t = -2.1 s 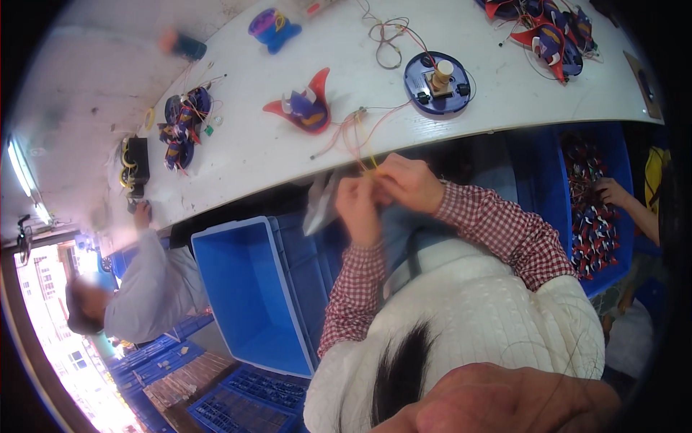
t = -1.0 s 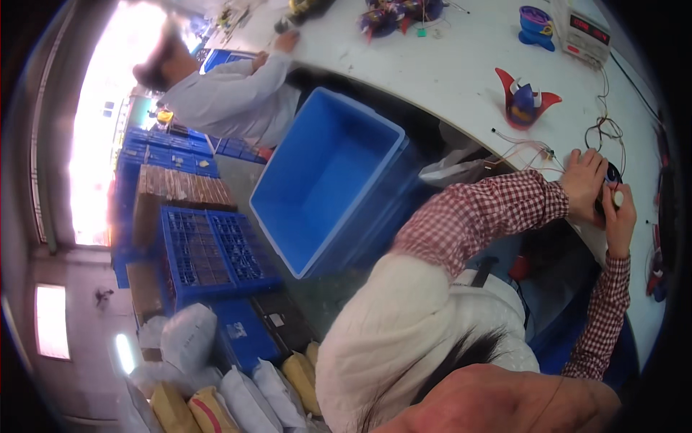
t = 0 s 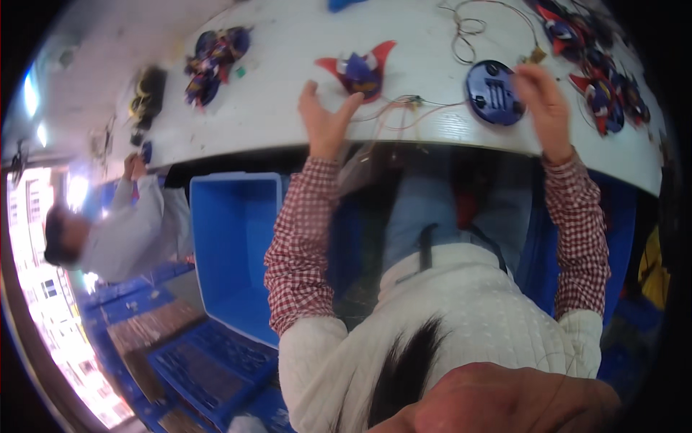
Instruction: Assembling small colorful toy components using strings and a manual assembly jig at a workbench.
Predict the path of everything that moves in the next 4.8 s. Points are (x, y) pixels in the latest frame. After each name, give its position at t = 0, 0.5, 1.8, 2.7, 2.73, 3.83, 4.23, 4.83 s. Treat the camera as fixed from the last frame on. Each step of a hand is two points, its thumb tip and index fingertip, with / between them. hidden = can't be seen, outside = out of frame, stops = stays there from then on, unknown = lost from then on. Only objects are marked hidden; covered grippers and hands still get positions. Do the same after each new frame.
purple toy head with red collar: (360, 74) (365, 61) (514, 77) (191, 113) (191, 113) (215, 77) stops
round purple toy base: (495, 92) (495, 92) (512, 106) (199, 123) (200, 120) (227, 85) stops
purple toy head with red collar: (598, 100) (598, 100) (598, 100) (598, 100) (598, 100) (587, 83) (581, 39) (603, 47)
round purple toy base: (611, 115) (611, 115) (611, 115) (611, 115) (611, 115) (610, 98) (620, 101) (609, 80)
left hand: (355, 98)/(315, 85) (385, 75)/(359, 63) (515, 105)/(504, 77) (192, 99)/(196, 101) (192, 98)/(194, 104) (590, 98)/(581, 62) (585, 48)/(567, 9) (617, 79)/(597, 36)
right hand: (522, 87)/(514, 69) (422, 104)/(424, 100) (529, 91)/(535, 68) (399, 91)/(397, 91) (415, 93)/(413, 92) (612, 105)/(613, 103) (628, 109)/(621, 109) (615, 92)/(606, 86)

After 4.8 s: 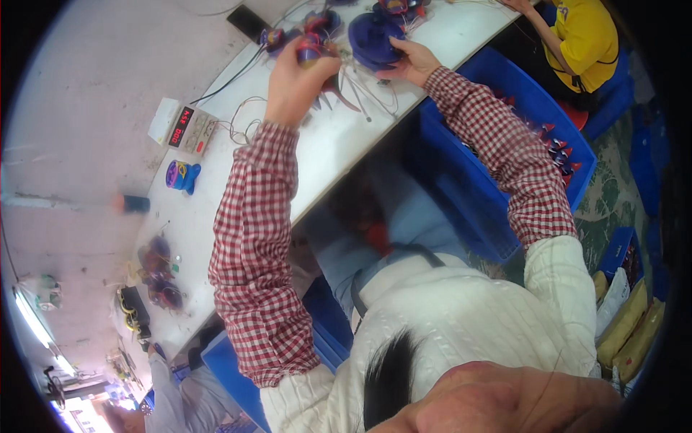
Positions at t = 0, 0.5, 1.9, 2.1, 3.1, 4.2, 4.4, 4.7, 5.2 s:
wooden test jig with wires: (293, 118) (293, 118) (348, 76) (339, 115) (341, 128) (343, 110) stops
purple toy head with red collar: (314, 52) (257, 201) (241, 213) stops
round purple toy base: (376, 41) (377, 33) (368, 134) (348, 135) (345, 138) (349, 113) stops
wire harness with small circuit boards: hidden (340, 131) hidden hidden (276, 238) (285, 230) (289, 233) (293, 231) (285, 231)
left hand: (338, 63)/(309, 44) (288, 210)/(245, 168) (316, 179)/(301, 167) (321, 142)/(313, 141) (321, 145)/(317, 143) (288, 298)/(284, 289) (294, 296)/(295, 282) (299, 297)/(301, 284) (299, 293)/(298, 277)
right hand: (392, 39)/(389, 42) (396, 33)/(393, 35) (341, 92)/(351, 84) (333, 119)/(332, 103) (339, 135)/(339, 124) (271, 229)/(282, 222) (273, 234)/(283, 226) (277, 243)/(289, 228) (299, 280)/(293, 274)

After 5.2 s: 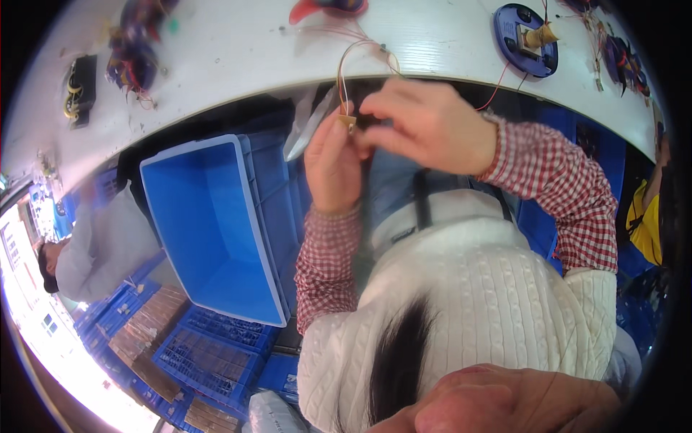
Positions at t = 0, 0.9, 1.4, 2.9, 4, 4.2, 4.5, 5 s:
wire harness with small circuit boards: (382, 52) (387, 46) (378, 48) (393, 30) (388, 31) (391, 30) stops
left hand: (338, 128)/(348, 109) (351, 87)/(344, 60) (372, 50)/(380, 37) (376, 118)/(378, 109) (381, 113)/(376, 110) unknown
right hand: (374, 117)/(373, 106) (402, 128)/(402, 87) (373, 112)/(364, 97) (425, 118)/(423, 122) (416, 116)/(413, 120) (416, 120)/(412, 123) (415, 126)/(411, 124) (409, 123)/(406, 117)

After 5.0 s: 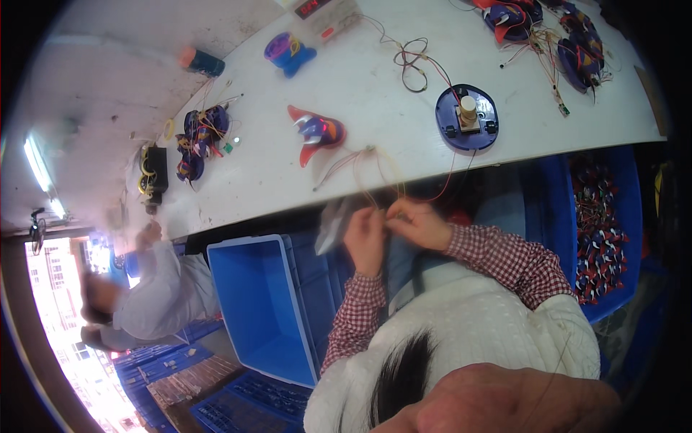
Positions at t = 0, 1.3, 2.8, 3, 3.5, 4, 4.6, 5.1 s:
wooden test jig with wires: (468, 114) (468, 114) (480, 51) (472, 57) stops
purple toy head with red collar: (318, 131) (318, 131) (318, 131) (318, 131) (317, 127) (323, 141) (417, 105) (443, 104)
wire harness with small circuit boards: (370, 150) (369, 149) hidden (361, 169) (365, 166) (377, 143) (463, 89) (474, 81)
left hand: (376, 214)/(375, 212) (371, 213)/(361, 206) (406, 179)/(385, 154) (342, 174)/(309, 161) (344, 126)/(318, 120) (349, 140)/(334, 125) (433, 121)/(420, 99) (456, 121)/(450, 105)
right hand: (391, 224)/(390, 220) (392, 220)/(390, 208) (465, 42)/(475, 45) (459, 49)/(468, 47) (370, 174)/(372, 158) (374, 157)/(370, 152) (464, 98)/(453, 90) (472, 86)/(465, 71)

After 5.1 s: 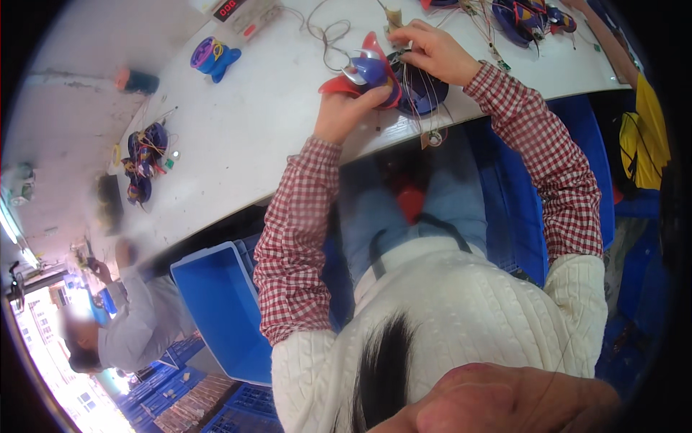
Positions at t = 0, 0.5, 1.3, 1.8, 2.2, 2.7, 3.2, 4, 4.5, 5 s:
purple toy head with red collar: (368, 76) (380, 73) (145, 223) (134, 216) stops
round purple toy base: (419, 88) (415, 83) (154, 228) (142, 223) stops
purple toy head with red collar: hidden hidden (542, 7) (542, 7) (542, 7) outside outside outside hidden hidden
round purple toy base: hidden hidden (532, 12) (532, 12) (532, 12) (528, 15) (520, 12) (584, 35) (619, 58) (598, 66)
left hand: (386, 90)/(379, 77) (393, 89)/(382, 66) (140, 220)/(146, 217) (139, 228)/(134, 246) (350, 68)/(351, 30) (529, 14)/outside (540, 7)/outside unknown
right hand: (402, 53)/(392, 40) (408, 54)/(407, 46) (332, 116)/(331, 102) (411, 61)/(410, 42) (549, 35)/(541, 38) (537, 29)/(531, 36) (536, 25)/(531, 34) (594, 57)/(588, 58) (630, 76)/(624, 78) (608, 89)/(604, 95)

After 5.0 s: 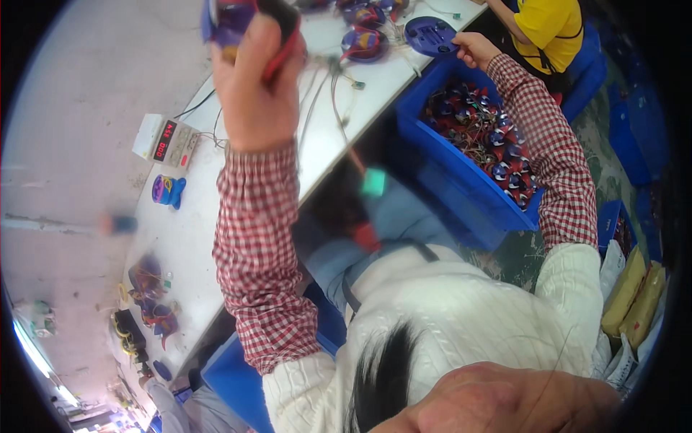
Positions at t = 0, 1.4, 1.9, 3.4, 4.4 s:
wooden test jig with wires: (279, 118) (279, 118) (279, 118) (279, 118) (361, 97)
purple toy head with red collar: (249, 27) (221, 255) (231, 259) (249, 224) (249, 224)
round purple toy base: (431, 37) (375, 163) (361, 139) (361, 139) (374, 143)
left hand: (288, 39)/(274, 23) (241, 246)/(214, 251) (243, 264)/(228, 260) (243, 267)/(237, 267) (340, 145)/(330, 154)
right hand: (451, 46)/(452, 54) (376, 135)/(381, 132) (335, 141)/(326, 139) (335, 225)/(317, 228) (356, 118)/(349, 100)

